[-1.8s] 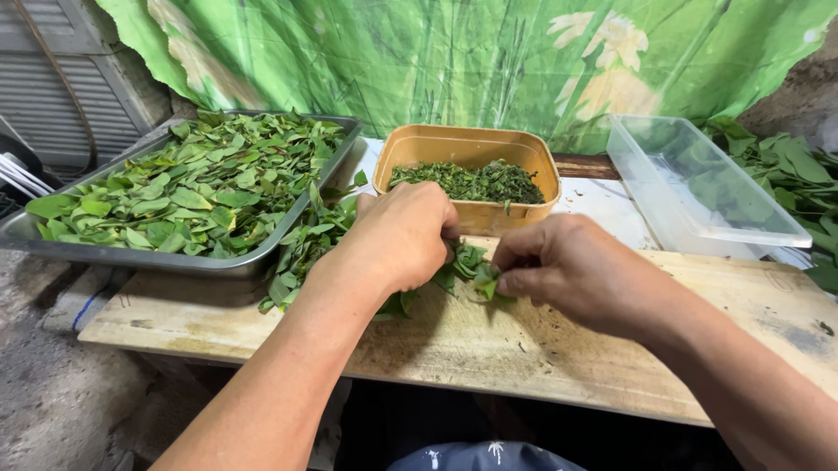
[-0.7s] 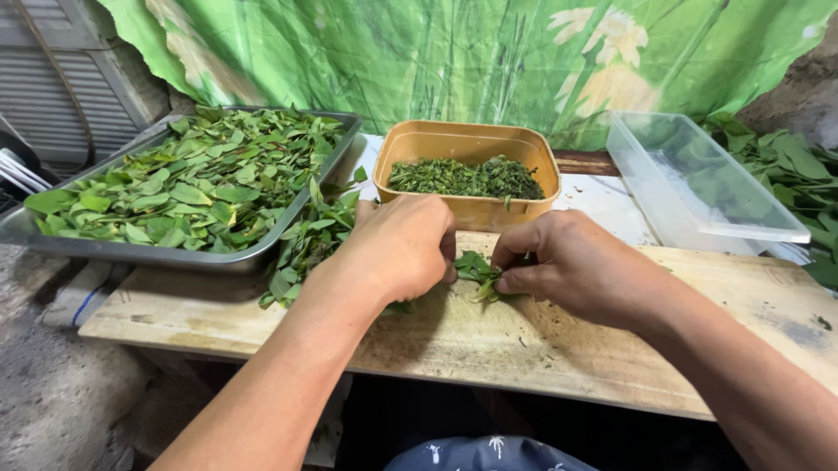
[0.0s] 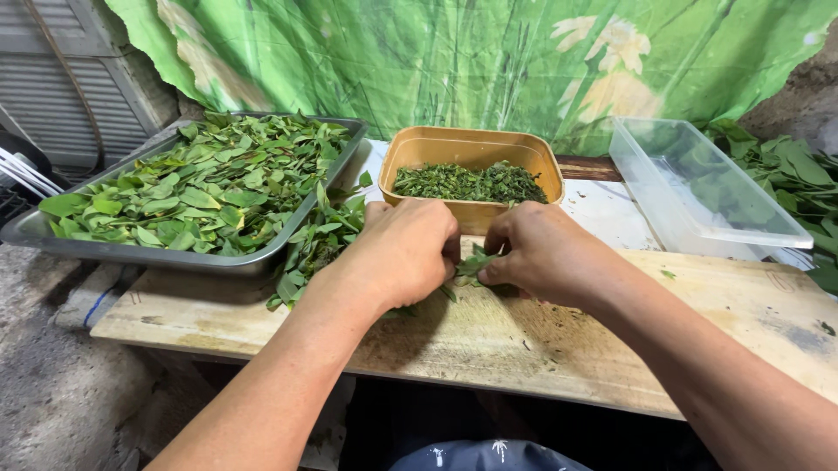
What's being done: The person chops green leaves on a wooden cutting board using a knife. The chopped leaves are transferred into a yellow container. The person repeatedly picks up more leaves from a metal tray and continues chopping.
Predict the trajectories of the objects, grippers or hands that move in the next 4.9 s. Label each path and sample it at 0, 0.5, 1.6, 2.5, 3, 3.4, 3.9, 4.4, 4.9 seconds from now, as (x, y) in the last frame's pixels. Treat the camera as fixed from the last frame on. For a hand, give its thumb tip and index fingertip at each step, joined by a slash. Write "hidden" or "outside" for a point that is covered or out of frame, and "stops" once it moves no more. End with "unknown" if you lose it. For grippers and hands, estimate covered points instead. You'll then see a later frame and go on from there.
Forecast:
small bunch of green leaves: (466, 268) (469, 278) (491, 271) (489, 278) (496, 279) (500, 276) (505, 273) (510, 268) (514, 270)
kitchen knife: hidden hidden hidden hidden hidden hidden (557, 263) (584, 268) (559, 305)
left hand: (442, 271)/(443, 266) (452, 250)/(457, 249) (474, 276)/(471, 267) (472, 263)/(479, 258) (471, 274)/(472, 266) (468, 274)/(481, 271) (482, 271)/(494, 269) stops
right hand: (480, 275)/(495, 267) (498, 294)/(491, 278) (504, 270)/(487, 245) (505, 290)/(498, 279) (507, 285)/(495, 272) (522, 290)/(497, 276) (571, 264)/(578, 256) (618, 296)/(617, 276) (611, 334)/(570, 300)

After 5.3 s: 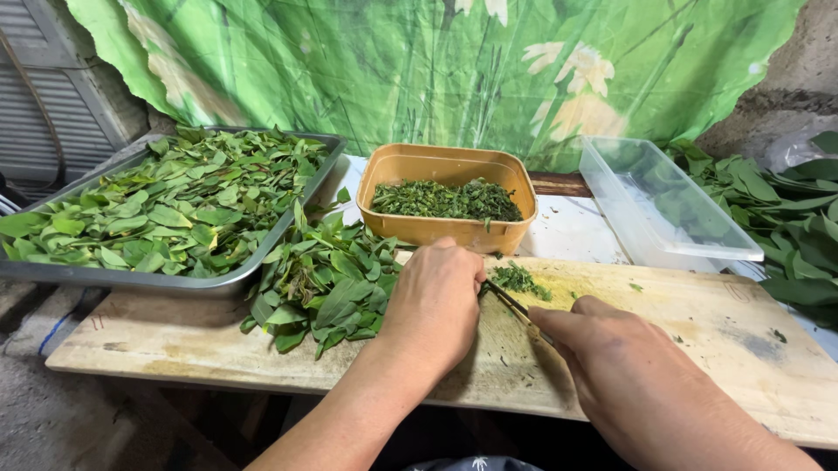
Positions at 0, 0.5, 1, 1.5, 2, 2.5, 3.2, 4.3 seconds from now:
kitchen knife: (521, 314) (538, 295) (522, 299) (543, 300) (534, 304) (529, 313) (537, 302) (531, 304)
left hand: (455, 289)/(470, 292) (463, 275)/(478, 276) (464, 280)/(477, 283) (466, 279)/(483, 280) (471, 277)/(485, 280) (474, 275)/(485, 283) stops
right hand: (572, 353)/(537, 323) (570, 319)/(556, 299) (546, 331)/(529, 307) (562, 326)/(549, 294) (544, 320)/(528, 289) (538, 342)/(536, 318) (557, 323)/(537, 291) (549, 326)/(533, 302)

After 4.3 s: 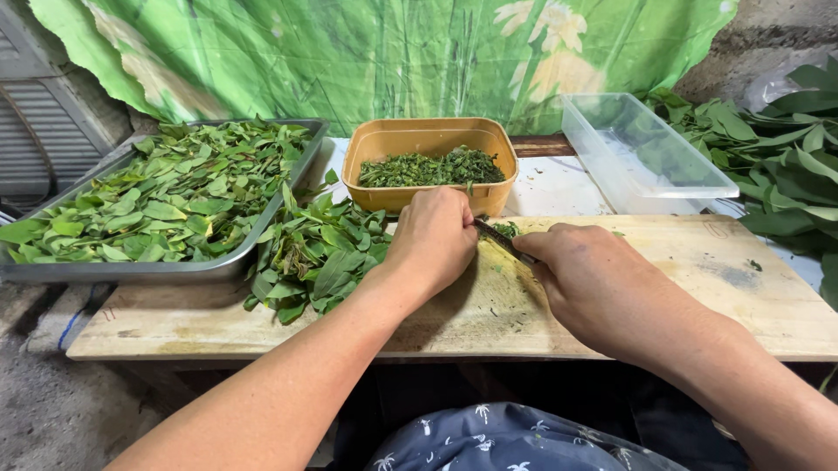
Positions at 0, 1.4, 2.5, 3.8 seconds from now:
kitchen knife: (513, 249) (509, 243) (520, 238) (499, 239)
right hand: (530, 266)/(515, 248) (523, 261)/(514, 251) (540, 258)/(524, 232) (535, 264)/(510, 242)

